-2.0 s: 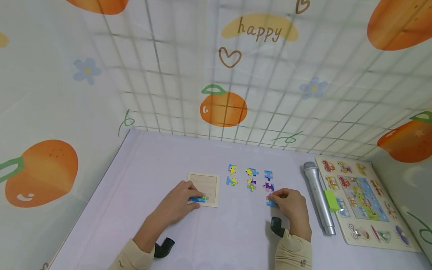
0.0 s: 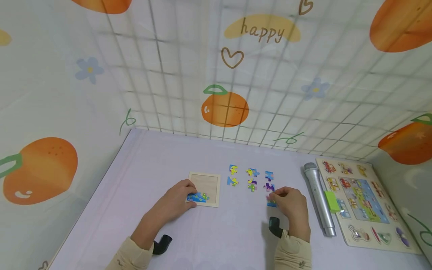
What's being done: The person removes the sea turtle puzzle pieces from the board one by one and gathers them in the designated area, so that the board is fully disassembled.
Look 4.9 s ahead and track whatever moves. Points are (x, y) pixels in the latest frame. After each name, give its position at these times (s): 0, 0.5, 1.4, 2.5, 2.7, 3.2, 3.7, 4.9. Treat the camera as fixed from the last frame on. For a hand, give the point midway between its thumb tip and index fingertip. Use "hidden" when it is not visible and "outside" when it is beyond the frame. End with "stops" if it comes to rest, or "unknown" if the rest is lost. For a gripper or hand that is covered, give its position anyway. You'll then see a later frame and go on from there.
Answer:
blue puzzle piece with green patch: (203, 198) (203, 198) (203, 198) (202, 195) (200, 194) (200, 196) (200, 197) (215, 197)
right hand: (270, 196) (253, 191) (203, 195) (202, 197) (198, 194) (199, 193) (200, 194) (214, 194)

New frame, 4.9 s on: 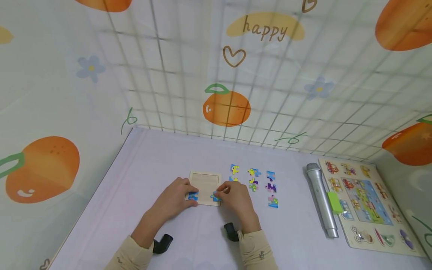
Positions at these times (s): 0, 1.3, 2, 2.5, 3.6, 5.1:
blue puzzle piece with green patch: (216, 197) (236, 200) (248, 199) (252, 199) stops
right hand: (215, 193) (236, 197) (250, 198) (254, 198) (254, 199) (253, 202)

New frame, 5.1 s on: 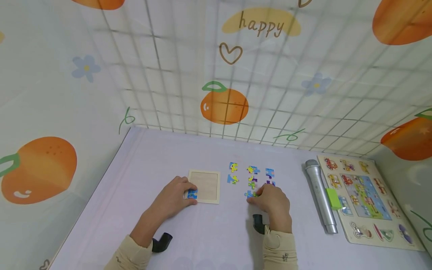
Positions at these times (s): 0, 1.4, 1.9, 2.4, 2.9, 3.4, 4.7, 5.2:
blue corner puzzle piece: (192, 194) (192, 194) (192, 193) (192, 192) (191, 193) (192, 192) (197, 194) (204, 194)
right hand: (253, 200) (200, 192) (194, 194) (194, 192) (193, 190) (191, 190) (197, 191) (204, 191)

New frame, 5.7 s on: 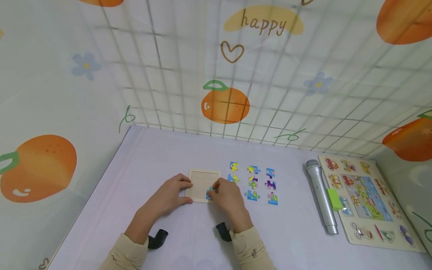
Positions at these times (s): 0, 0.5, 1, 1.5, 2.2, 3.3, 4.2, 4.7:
blue corner puzzle piece: (210, 194) (214, 193) (217, 193) (218, 194) (225, 194) (229, 194) stops
right hand: (210, 191) (213, 191) (217, 191) (218, 191) (225, 193) (230, 193) stops

